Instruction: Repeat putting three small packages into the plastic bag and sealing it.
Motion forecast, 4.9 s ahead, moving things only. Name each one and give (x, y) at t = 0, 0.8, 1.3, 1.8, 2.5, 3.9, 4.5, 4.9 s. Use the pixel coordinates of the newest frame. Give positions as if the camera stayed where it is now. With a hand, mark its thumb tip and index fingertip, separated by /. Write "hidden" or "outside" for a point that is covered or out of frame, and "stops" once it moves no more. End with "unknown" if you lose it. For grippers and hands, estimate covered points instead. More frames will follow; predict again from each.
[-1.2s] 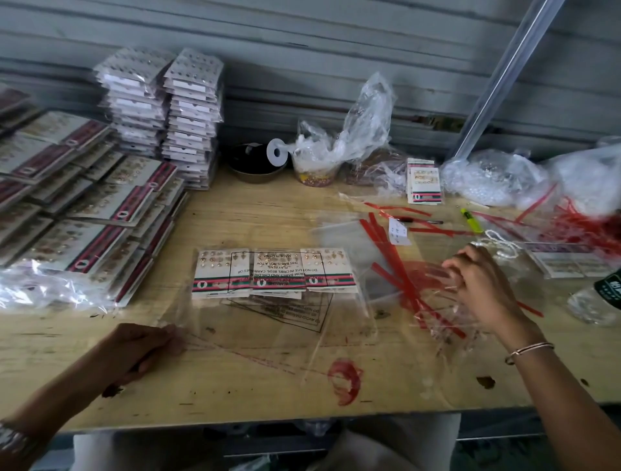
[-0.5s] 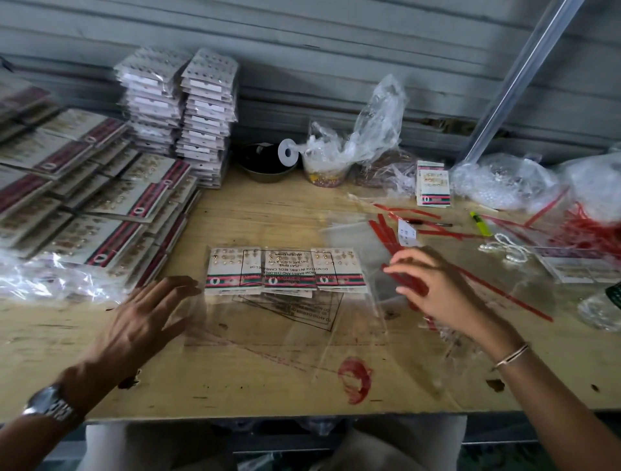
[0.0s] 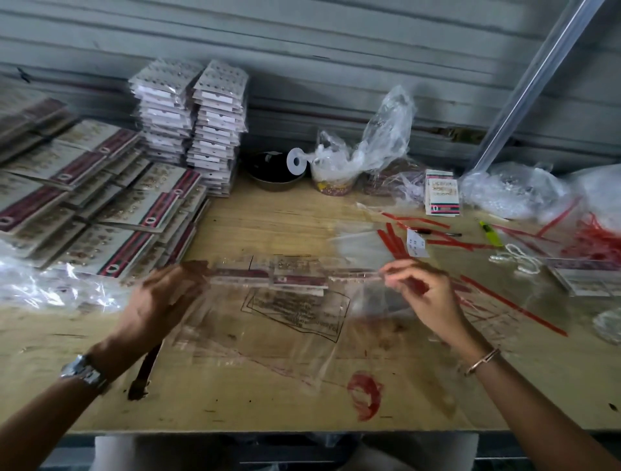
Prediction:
clear plastic bag with three earring card packages: (294, 278) (297, 265) (294, 284) (299, 286) (293, 298) (291, 302) stops
left hand: (204, 284)/(208, 280) (198, 219)/(197, 224) (202, 271)/(202, 273) (194, 246)/(199, 255) (185, 269)/(188, 284) (197, 305)/(188, 307) (189, 309)/(185, 312) (186, 312)/(195, 326)
right hand: (390, 283)/(386, 281) (390, 226)/(391, 229) (382, 273)/(382, 275) (393, 255)/(389, 257) (381, 285)/(380, 288) (379, 304)/(377, 314) (373, 299)/(379, 307) (379, 298)/(382, 314)

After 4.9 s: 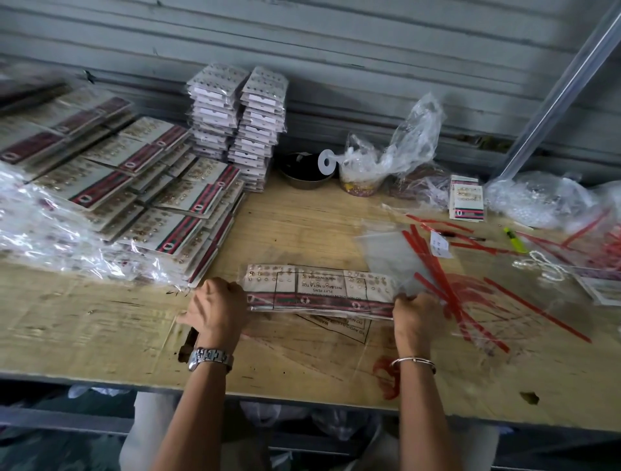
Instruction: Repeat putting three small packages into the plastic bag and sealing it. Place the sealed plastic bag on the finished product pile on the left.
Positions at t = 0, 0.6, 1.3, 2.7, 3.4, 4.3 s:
clear plastic bag with three earring card packages: (319, 292) (319, 292) (317, 289) (329, 258) (250, 225) (177, 200)
left hand: (228, 290)/(236, 303) (231, 284)/(227, 306) (317, 300)/(313, 273) (245, 254)/(233, 255) (177, 264)/(174, 267) (123, 224)/(128, 253)
right hand: (404, 292)/(406, 307) (399, 296)/(410, 307) (322, 291)/(318, 273) (412, 230)/(420, 216) (314, 195)/(328, 173) (218, 171)/(222, 159)

